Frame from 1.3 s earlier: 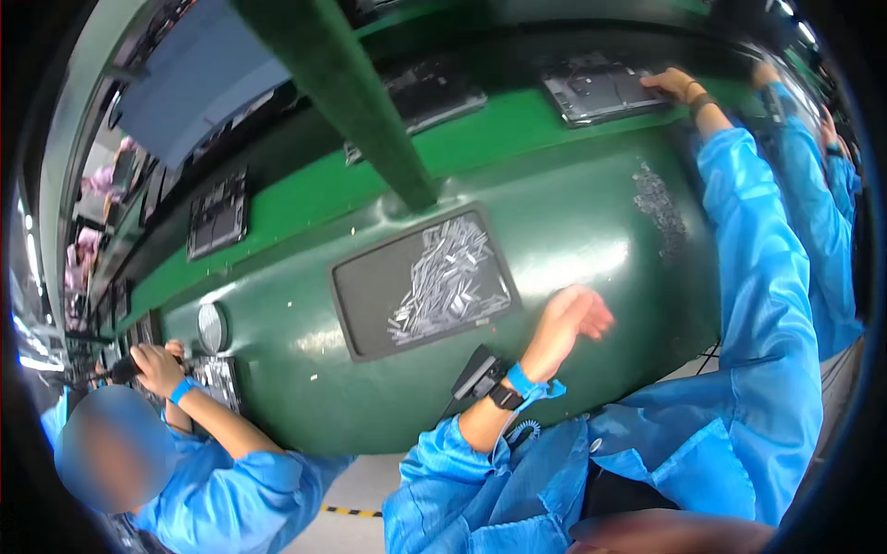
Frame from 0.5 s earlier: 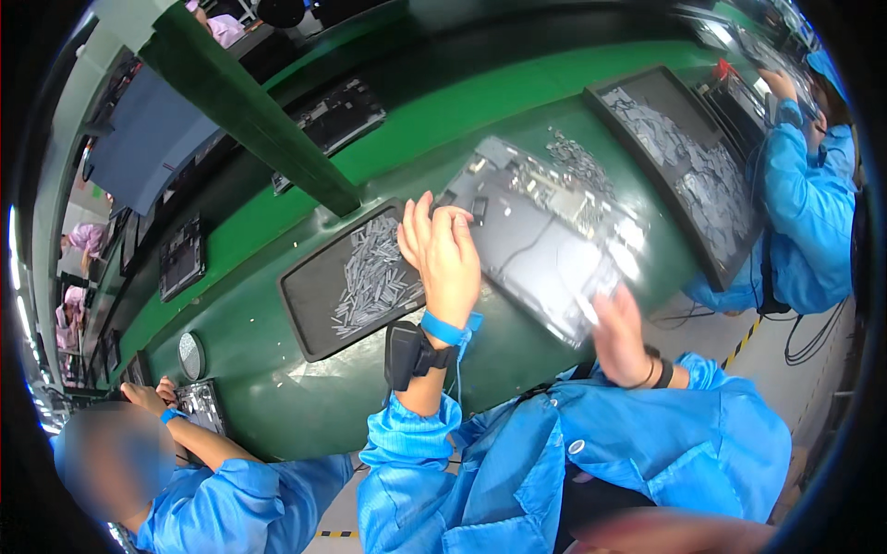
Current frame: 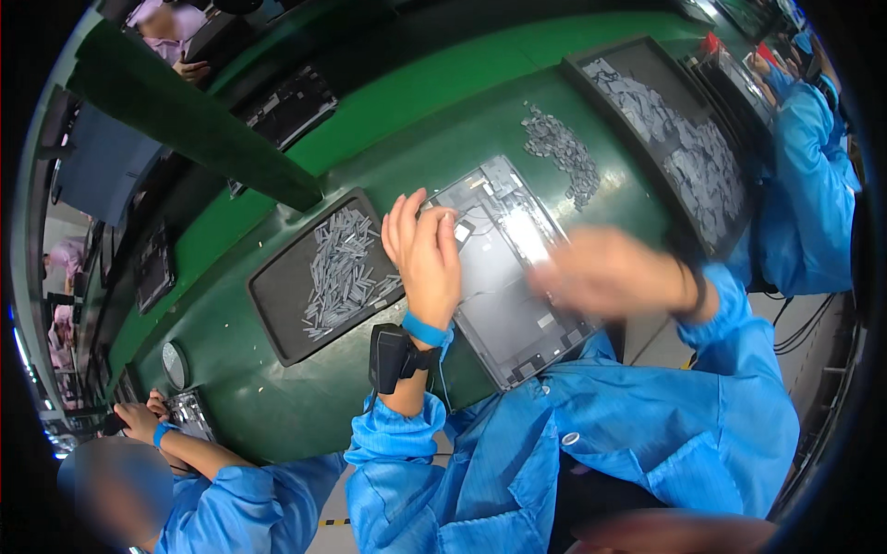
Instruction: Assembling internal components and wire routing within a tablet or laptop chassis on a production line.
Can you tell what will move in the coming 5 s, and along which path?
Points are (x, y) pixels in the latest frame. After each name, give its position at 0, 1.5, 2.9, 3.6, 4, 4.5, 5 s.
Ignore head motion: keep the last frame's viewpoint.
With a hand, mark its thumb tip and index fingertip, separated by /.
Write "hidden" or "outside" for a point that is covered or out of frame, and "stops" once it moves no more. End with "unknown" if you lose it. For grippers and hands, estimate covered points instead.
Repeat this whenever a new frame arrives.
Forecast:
small gray component: hidden (514, 277) (496, 163) hidden hidden hidden hidden
thin gray strip: hidden hidden hidden (474, 215) (484, 169) (485, 170) hidden
left hand: (448, 224)/(451, 222) (509, 284)/(527, 291) (447, 234)/(459, 231) (473, 230)/(461, 206) (470, 186)/(449, 158) (469, 178)/(468, 172) (483, 177)/(480, 172)
right hand: (573, 309)/(544, 278) (513, 271)/(509, 270) (506, 169)/(498, 152) (515, 166)/(509, 157) (503, 150)/(489, 150) (504, 173)/(506, 167) (500, 176)/(501, 168)

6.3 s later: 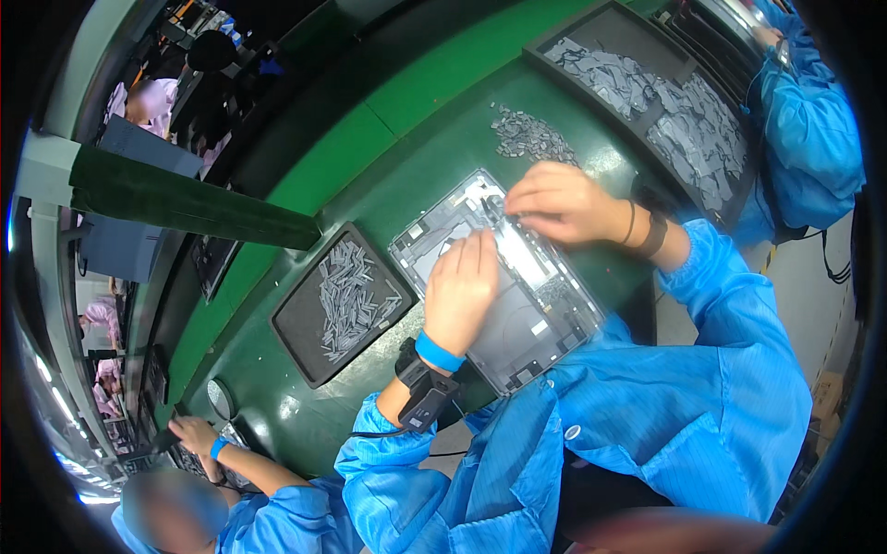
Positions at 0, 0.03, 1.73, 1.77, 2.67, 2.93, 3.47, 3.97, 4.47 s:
gray tablet chassis: (496, 281) (496, 281) (495, 281) (497, 282) (351, 108) (338, 108) (319, 131) stops
left hand: (484, 269)/(486, 235) (482, 266)/(485, 232) (451, 340)/(425, 297) (451, 339)/(431, 301) (348, 128)/(347, 129) (347, 119)/(348, 121) (324, 259)/(329, 237) (319, 295)/(319, 282) (335, 285)/(337, 273)
right hand: (526, 219)/(513, 211) (525, 225)/(511, 216) (528, 254)/(516, 203) (526, 253)/(513, 204) (526, 126)/(513, 114) (515, 156)/(501, 160) (549, 112)/(542, 106) (517, 122)/(510, 95) (500, 153)/(490, 124)

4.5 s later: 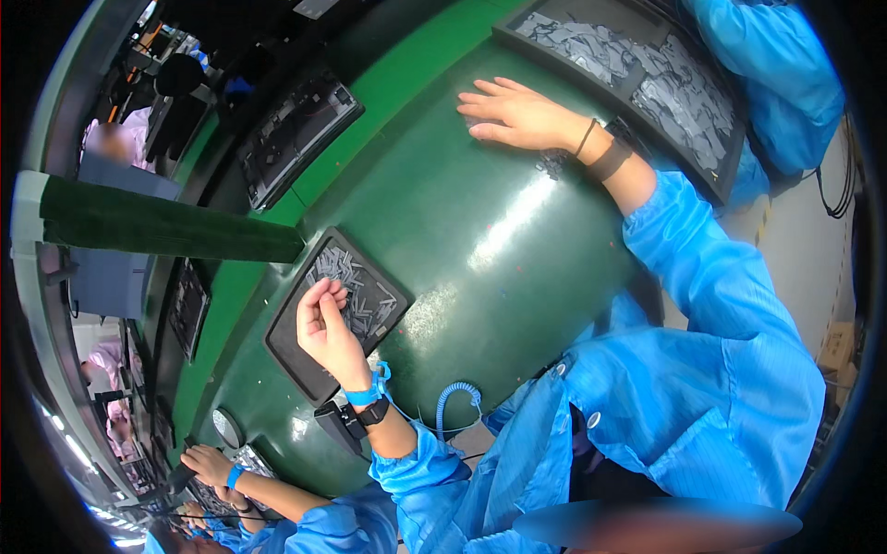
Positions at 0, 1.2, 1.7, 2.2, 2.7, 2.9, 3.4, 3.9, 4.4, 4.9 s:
left hand: (324, 297)/(325, 284) (349, 305)/(340, 301) (262, 346)/(281, 352) (262, 328)/(286, 338) (308, 307)/(317, 305) (318, 300)/(326, 297) (358, 300)/(369, 290) (444, 303)/(454, 283) (446, 300)/(459, 278) (451, 301)/(460, 290)
right hand: (480, 139)/(467, 112) (510, 152)/(496, 137) (510, 145)/(504, 136) (504, 152)/(507, 146) (487, 169)/(487, 164) (481, 166)/(483, 161) (477, 160)/(480, 153) (443, 280)/(436, 276) (461, 278)/(449, 273) (465, 298)/(457, 292)

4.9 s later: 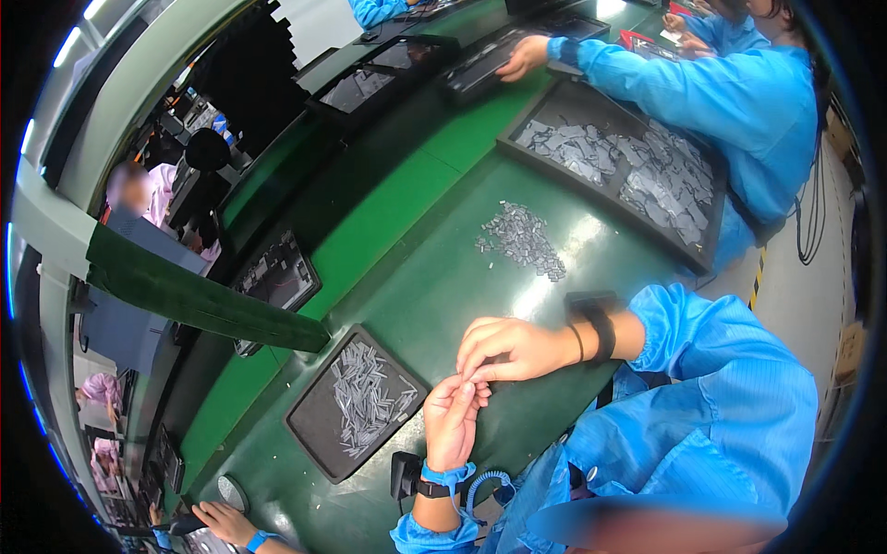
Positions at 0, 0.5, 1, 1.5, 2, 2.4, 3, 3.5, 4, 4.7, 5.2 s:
gray tablet chassis: (485, 65) (485, 65) (485, 65) (449, 98) (431, 94) (422, 146) (522, 315) (502, 374) (491, 377) stops
left hand: (467, 388)/(474, 378) (461, 381)/(468, 386) (451, 379)/(460, 393) (458, 385)/(470, 399) (459, 374)/(471, 386) (454, 374)/(467, 383) (394, 310)/(397, 318) (425, 308)/(426, 315) (420, 313)/(427, 318) (446, 326)/(446, 329) (442, 322)/(462, 323)
right hand: (479, 385)/(473, 379) (484, 385)/(463, 375) (469, 79)/(474, 82) (497, 86)/(509, 90) (487, 69)/(486, 82) (479, 146)/(482, 141) (575, 406)/(577, 351) (580, 474)/(555, 476) (486, 312)/(473, 303) (528, 329)/(513, 324) (508, 334)/(500, 326)

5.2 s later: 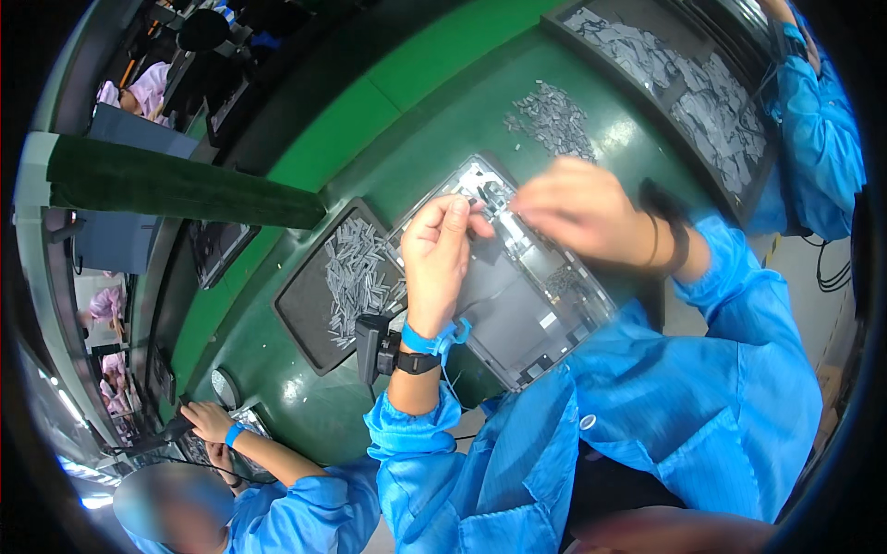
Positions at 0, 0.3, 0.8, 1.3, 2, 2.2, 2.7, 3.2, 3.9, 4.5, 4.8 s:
small gray component: hidden (476, 202) (475, 174) (474, 155) (480, 155) hidden hidden hidden hidden hidden hidden
left hand: (457, 204)/(479, 209) (460, 203)/(485, 212) (421, 208)/(409, 181) (420, 204)/(411, 179) (422, 192)/(429, 173) (423, 192)/(429, 172) (424, 193)/(428, 180) (424, 191)/(432, 185) (436, 192)/(451, 192) (443, 186)/(448, 184) (452, 178)/(446, 176)
right hand: (532, 231)/(524, 220) (497, 213)/(482, 194) (485, 151)/(486, 144) (492, 157)/(488, 152) (495, 161)/(490, 150) (489, 165)/(486, 151) (491, 166)/(491, 153) (484, 167)/(484, 159) (465, 176)/(455, 173) (471, 172)/(466, 163) (473, 163)/(468, 153)

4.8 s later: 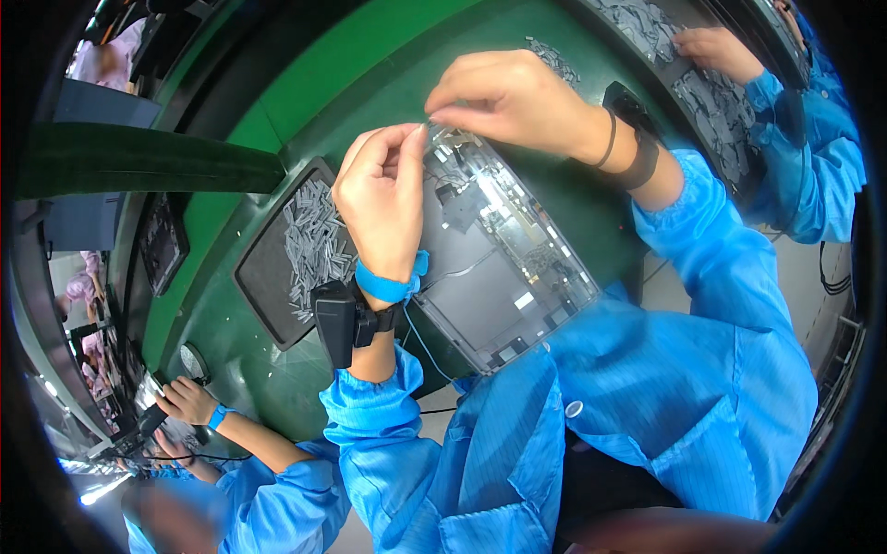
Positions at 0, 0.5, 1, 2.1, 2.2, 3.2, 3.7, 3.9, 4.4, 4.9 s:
left hand: (420, 136)/(414, 134) (420, 141)/(417, 133) (420, 142)/(418, 134) (464, 223)/(437, 204) (464, 222)/(437, 205) (422, 140)/(422, 129) (426, 137)/(426, 126) (425, 138)/(425, 126) (420, 169)/(404, 136) (424, 312)/(421, 282)
right hand: (444, 120)/(438, 108) (452, 133)/(451, 124) (444, 130)/(448, 120) (484, 142)/(473, 130) (489, 149)/(476, 137) (491, 155)/(471, 143) (489, 165)/(469, 147) (489, 167)/(472, 147) (499, 169)/(463, 148) (510, 234)/(494, 162)

